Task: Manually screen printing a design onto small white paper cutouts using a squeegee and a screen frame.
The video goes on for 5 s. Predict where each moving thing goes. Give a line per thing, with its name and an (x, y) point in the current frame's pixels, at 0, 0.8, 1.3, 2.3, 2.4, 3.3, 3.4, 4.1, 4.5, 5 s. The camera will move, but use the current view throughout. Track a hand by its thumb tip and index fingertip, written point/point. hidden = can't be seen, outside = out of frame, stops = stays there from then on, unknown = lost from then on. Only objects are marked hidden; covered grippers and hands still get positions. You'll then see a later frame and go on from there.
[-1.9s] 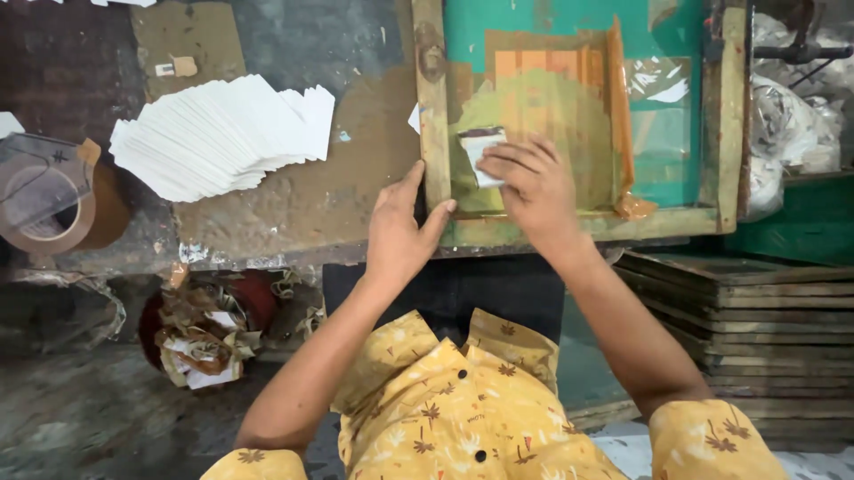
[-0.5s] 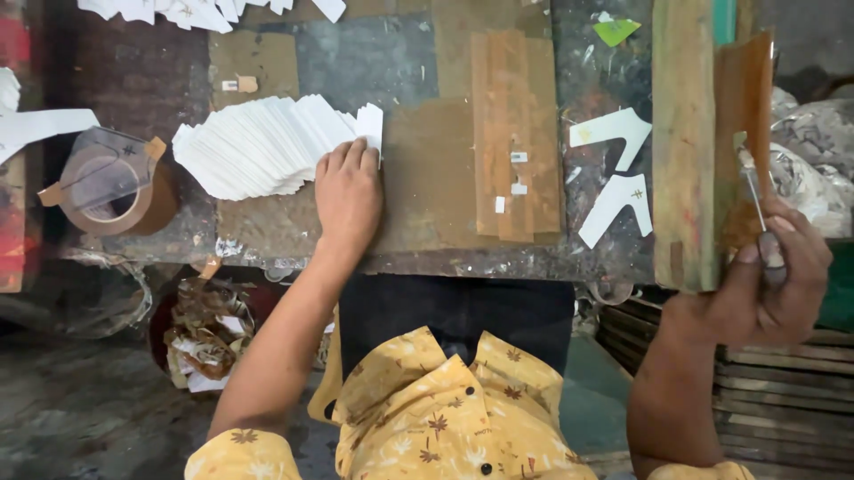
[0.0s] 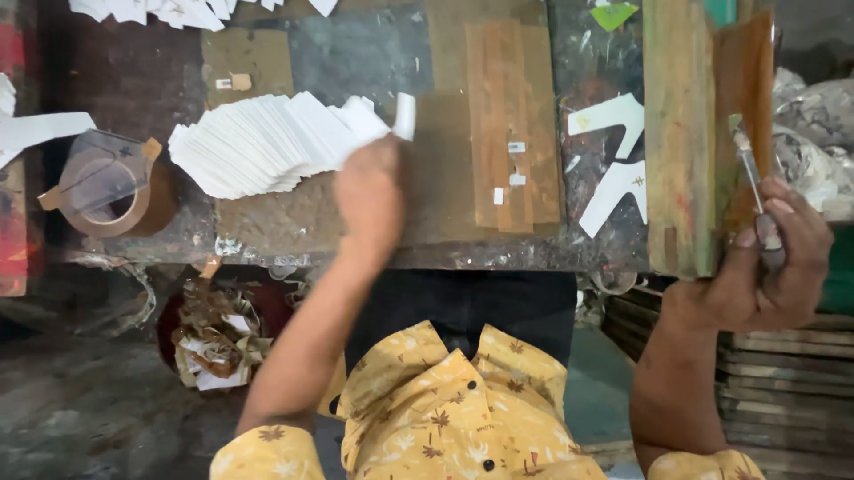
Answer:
wooden screen printing frame: (701, 120) (709, 149) (600, 127) (666, 127) (687, 119) (702, 151) (704, 153) (600, 129) (601, 124) (692, 132)
small white squeegee: (753, 184) (758, 191) (528, 232) (714, 208) (742, 199) (751, 194) (751, 193) (514, 196) (512, 216) (747, 198)
white V-shaped paper cutout: (384, 127) (485, 161) (444, 137) (483, 180) (455, 101) hidden hidden hidden hidden hidden
white V-shaped paper cutout: hidden hidden hidden hidden hidden (483, 153) (486, 158) (445, 139) (445, 139) (473, 154)
left hand: (400, 168)/(402, 156) (537, 249)/(515, 180) (472, 206)/(448, 174) (451, 152)/(430, 119) (422, 113)/(401, 92) (540, 225)/(515, 157) (544, 244)/(519, 173) (476, 220)/(440, 178) (480, 217)/(446, 172) (440, 139)/(423, 121)
right hand: (757, 231)/(778, 203) (767, 234)/(780, 214) (547, 255)/(530, 230) (717, 239)/(727, 224) (741, 248)/(754, 224) (761, 233)/(775, 212) (760, 232)/(774, 211) (536, 220)/(516, 199) (536, 246)/(517, 222) (740, 242)/(756, 224)

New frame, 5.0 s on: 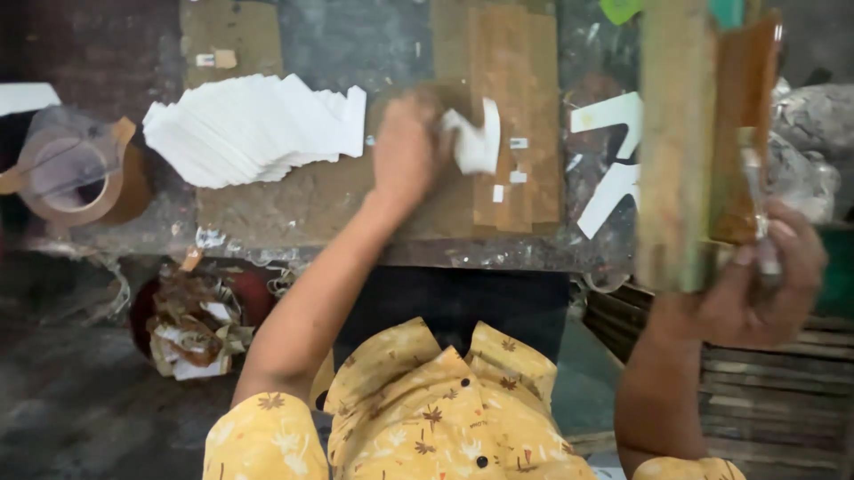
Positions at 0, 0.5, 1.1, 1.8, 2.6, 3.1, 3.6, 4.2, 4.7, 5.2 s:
wooden screen printing frame: (705, 131) (710, 129) (721, 143) (610, 112) (607, 114) (696, 133) (712, 124) (722, 136) (609, 119) (611, 119)
small white squeegee: (757, 200) (759, 185) (768, 196) (533, 190) (510, 211) (749, 199) (768, 183) (780, 185) (534, 219) (507, 210)
white V-shaped paper cutout: hidden (433, 151) (487, 155) (450, 124) (450, 124) (487, 163) hidden hidden hidden hidden
white V-shaped paper cutout: hidden hidden hidden hidden hidden hidden (416, 146) (484, 148) (450, 125) (450, 125)
left hand: (440, 127)/(424, 107) (482, 222)/(451, 166) (534, 247)/(518, 175) (479, 210)/(448, 172) (479, 216)/(447, 172) (462, 135)/(448, 115) (478, 221)/(442, 164) (543, 233)/(517, 162) (485, 202)/(465, 165) (479, 217)/(447, 170)
right hand: (746, 245)/(764, 227) (763, 236)/(784, 210) (765, 236)/(788, 212) (539, 201)/(541, 174) (530, 238)/(509, 215) (733, 237)/(758, 227) (770, 234)/(792, 208) (777, 233)/(802, 206) (558, 242)/(543, 215) (526, 240)/(507, 212)

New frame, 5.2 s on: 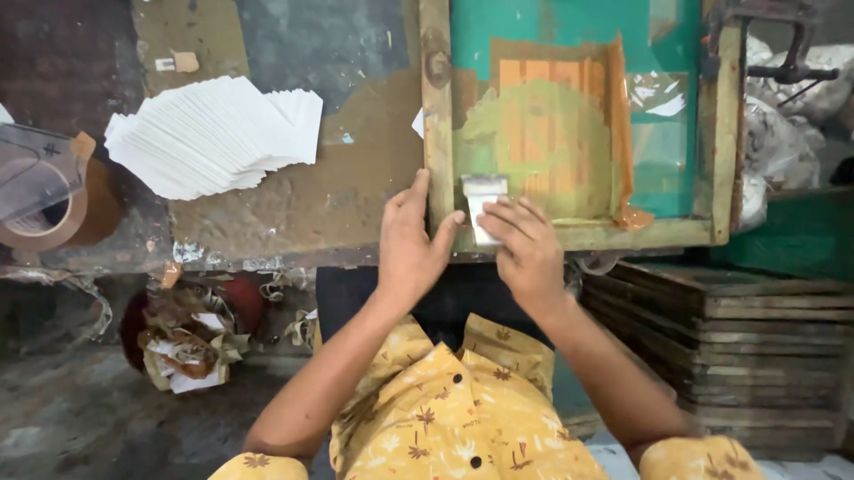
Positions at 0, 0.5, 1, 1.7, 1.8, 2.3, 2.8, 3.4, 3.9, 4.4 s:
wooden screen printing frame: (582, 107) (646, 117) (727, 68) (710, 87) (717, 94) (709, 126) (692, 76) (519, 66) (524, 74) (600, 129)
small white squeegee: (486, 208) (694, 182) (770, 182) (769, 165) (777, 166) (770, 171) (740, 159) (564, 177) (516, 191) (510, 174)
fanned stack of white paper cutouts: (211, 136) (211, 136) (209, 127) (243, 142) (255, 144) stops
white V-shaped paper cutout: (419, 124) (453, 160) hidden hidden hidden hidden hidden hidden hidden hidden
white V-shaped paper cutout: hidden hidden hidden hidden (361, 114) (428, 130) (452, 156) (428, 128) stops
left hand: (458, 217)/(421, 172) (429, 141)/(408, 106) (228, 109)/(88, 82) (389, 161)/(306, 105) (435, 189)/(373, 129) (501, 207)/(471, 140) (509, 243)/(483, 177) (461, 209)/(419, 166) (464, 208)/(423, 170) (467, 226)/(434, 182)
right hand: (507, 236)/(485, 210) (696, 218)/(701, 211) (769, 214)/(748, 223) (783, 209)/(788, 175) (787, 210)/(797, 183) (785, 214)/(800, 196) (741, 199)/(741, 180) (566, 194)/(566, 173) (519, 204)/(514, 181) (528, 200)/(509, 182)

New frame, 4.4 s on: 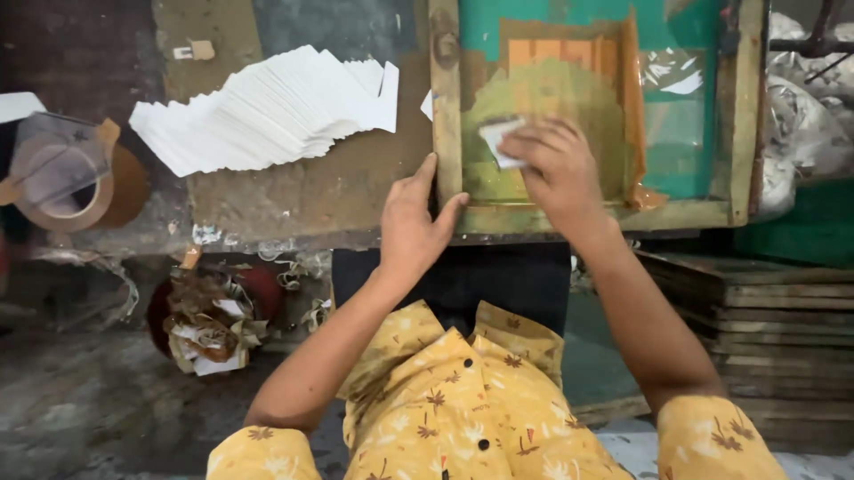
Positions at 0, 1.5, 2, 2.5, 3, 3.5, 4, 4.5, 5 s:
wooden screen printing frame: (598, 91) (677, 96) (667, 111) (574, 86) (579, 85) (665, 87) (665, 87) (689, 102) (588, 85)
small white squeegee: (504, 141) (738, 132) (710, 144) (496, 177) (495, 185) (711, 161) (712, 142) (737, 146) (521, 179)
white V-shaped paper cutout: hidden (436, 118) (415, 105) (415, 105) (415, 105) (436, 63) hidden hidden hidden
white V-shaped paper cutout: hidden hidden hidden hidden hidden hidden (421, 125) (459, 128) (420, 103)
left hand: (462, 198)/(427, 153) (506, 201)/(473, 135) (512, 220)/(488, 148) (453, 187)/(412, 146) (459, 190)/(424, 143) (395, 84)/(372, 67) (492, 200)/(452, 141) (524, 215)/(498, 143) (472, 182)/(441, 134)
right hand: (523, 169)/(504, 150) (742, 185)/(753, 156) (695, 186)/(719, 161) (518, 195)/(500, 172) (518, 213)/(500, 191) (699, 194)/(712, 182) (717, 185)/(738, 155) (739, 192)/(760, 162) (549, 207)/(529, 182)

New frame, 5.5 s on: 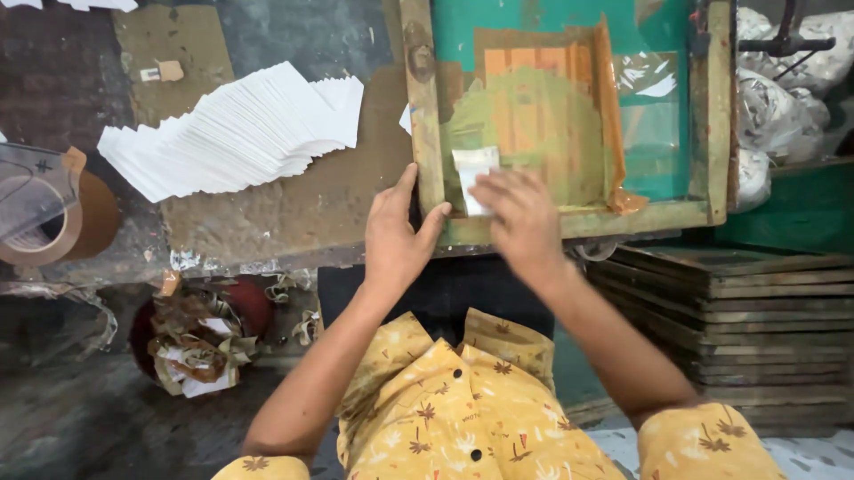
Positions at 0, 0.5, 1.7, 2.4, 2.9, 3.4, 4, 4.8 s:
wooden screen printing frame: (567, 93) (604, 100) (661, 120) (558, 82) (557, 86) (621, 83) (653, 99) (604, 83)
small white squeegee: (476, 179) (615, 174) (724, 159) (494, 206) (471, 201) (670, 177) (705, 153) (609, 168)
white V-shaped paper cutout: hidden hidden (441, 139) (395, 117) (395, 117) (448, 160) hidden hidden
white V-shaped paper cutout: hidden hidden hidden hidden hidden hidden (411, 143) (438, 148)
left hand: (447, 210)/(408, 167) (443, 159)/(418, 119) (508, 211)/(481, 143) (444, 207)/(403, 170) (441, 206)/(401, 164) (415, 147)/(392, 118) (480, 215)/(436, 158) (482, 226)/(456, 153)
right hand: (498, 213)/(476, 189) (628, 200)/(627, 182) (733, 206)/(755, 173) (522, 232)/(503, 207) (495, 229)/(472, 207) (679, 210)/(685, 193) (692, 207)/(713, 184) (629, 190)/(631, 169)

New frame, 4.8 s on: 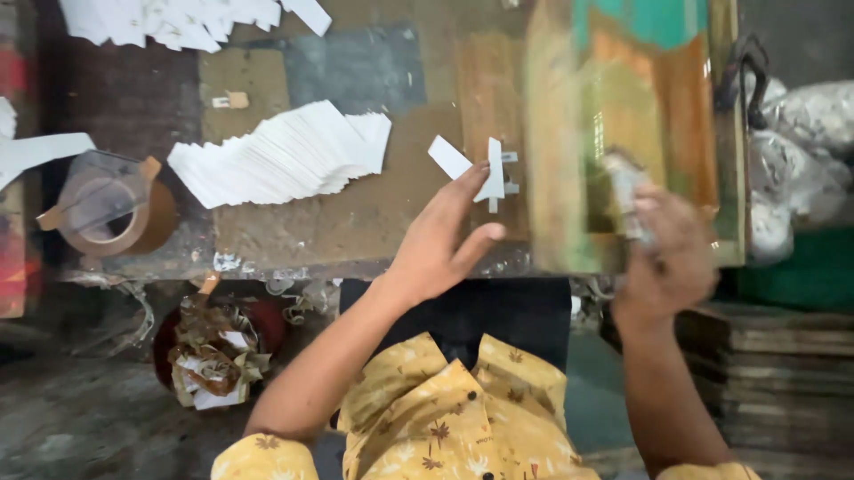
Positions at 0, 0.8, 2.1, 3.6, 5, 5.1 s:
wooden screen printing frame: (627, 120) (579, 129) (593, 131) (690, 98) (695, 116) (690, 121)
small white squeegee: (630, 197) (557, 213) (514, 221) (752, 186) stops
white V-shaped paper cutout: (471, 169) (439, 150) (439, 150) hidden hidden hidden
white V-shaped paper cutout: hidden hidden hidden (373, 139) (448, 185) (448, 185)
left hand: (507, 244)/(487, 176) (455, 215)/(440, 189) (475, 234)/(445, 193) (380, 178)/(381, 158) (503, 258)/(477, 199) (506, 257)/(477, 198)
right hand: (649, 219)/(650, 199) (575, 223)/(552, 207) (538, 247)/(520, 225) (758, 225)/(775, 201) (770, 233)/(786, 209) (771, 230)/(785, 204)

